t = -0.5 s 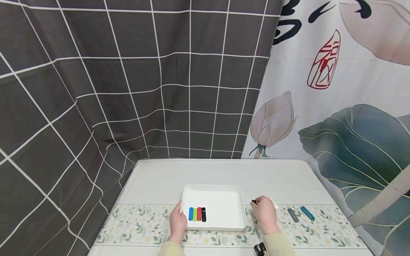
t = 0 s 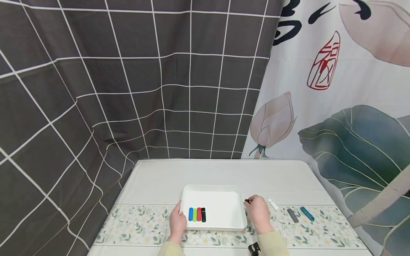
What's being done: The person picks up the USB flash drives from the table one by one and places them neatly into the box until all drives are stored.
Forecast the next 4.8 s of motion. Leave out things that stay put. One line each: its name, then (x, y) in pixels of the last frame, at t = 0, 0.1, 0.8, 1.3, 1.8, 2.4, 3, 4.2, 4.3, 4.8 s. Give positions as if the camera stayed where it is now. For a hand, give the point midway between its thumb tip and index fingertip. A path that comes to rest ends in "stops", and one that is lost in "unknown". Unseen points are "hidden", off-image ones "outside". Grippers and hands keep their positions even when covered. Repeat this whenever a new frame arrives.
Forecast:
dark gray USB flash drive: (248, 201) (247, 201) (238, 200) (231, 200) (226, 201) (220, 203) (215, 206) (210, 209) stops
right hand: (251, 204) (250, 203) (240, 203) (233, 203) (228, 204) (221, 206) (216, 208) (212, 212) stops

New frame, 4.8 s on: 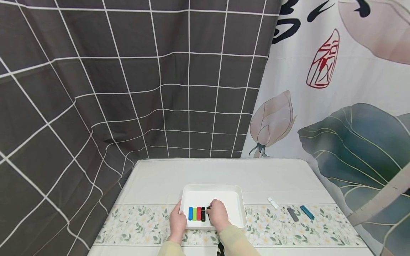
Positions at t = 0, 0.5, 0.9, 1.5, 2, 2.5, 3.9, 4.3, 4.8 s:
right hand: (211, 211) (210, 211) (210, 211) (210, 211) (210, 211) (212, 210) (222, 204) (224, 202) (228, 199)

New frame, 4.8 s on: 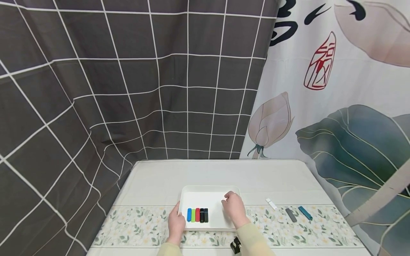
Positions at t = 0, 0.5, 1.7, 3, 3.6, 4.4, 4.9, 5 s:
right hand: (227, 200) (233, 198) (253, 196) (271, 202) stops

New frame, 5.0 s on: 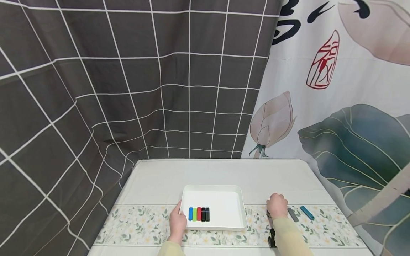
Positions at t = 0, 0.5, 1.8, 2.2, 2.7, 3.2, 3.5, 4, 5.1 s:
white USB flash drive: hidden hidden hidden (263, 195) (259, 195) (257, 194) (256, 194) (254, 195) (243, 196)
right hand: (274, 202) (273, 202) (270, 198) (267, 197) (262, 197) (260, 196) (260, 197) (257, 197) (245, 198)

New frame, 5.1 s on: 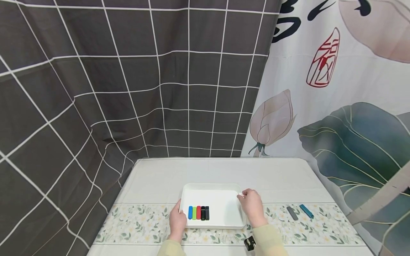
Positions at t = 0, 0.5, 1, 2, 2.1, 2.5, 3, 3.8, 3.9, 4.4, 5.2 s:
white USB flash drive: (242, 195) (235, 196) (229, 198) (220, 204) (220, 205) (216, 206) (215, 207) (213, 207) (213, 207) (212, 208) (211, 213)
right hand: (244, 197) (237, 199) (231, 200) (222, 207) (221, 209) (219, 210) (217, 211) stops

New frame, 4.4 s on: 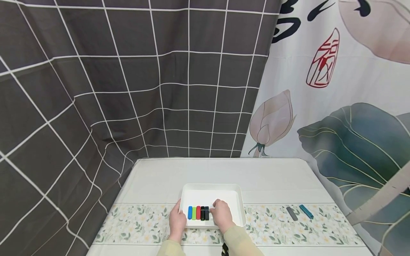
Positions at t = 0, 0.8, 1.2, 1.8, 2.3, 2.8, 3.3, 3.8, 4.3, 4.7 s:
right hand: (214, 210) (215, 209) (217, 208) (220, 205) (224, 203) (230, 201) (238, 200) (246, 198) (258, 197) (267, 197)

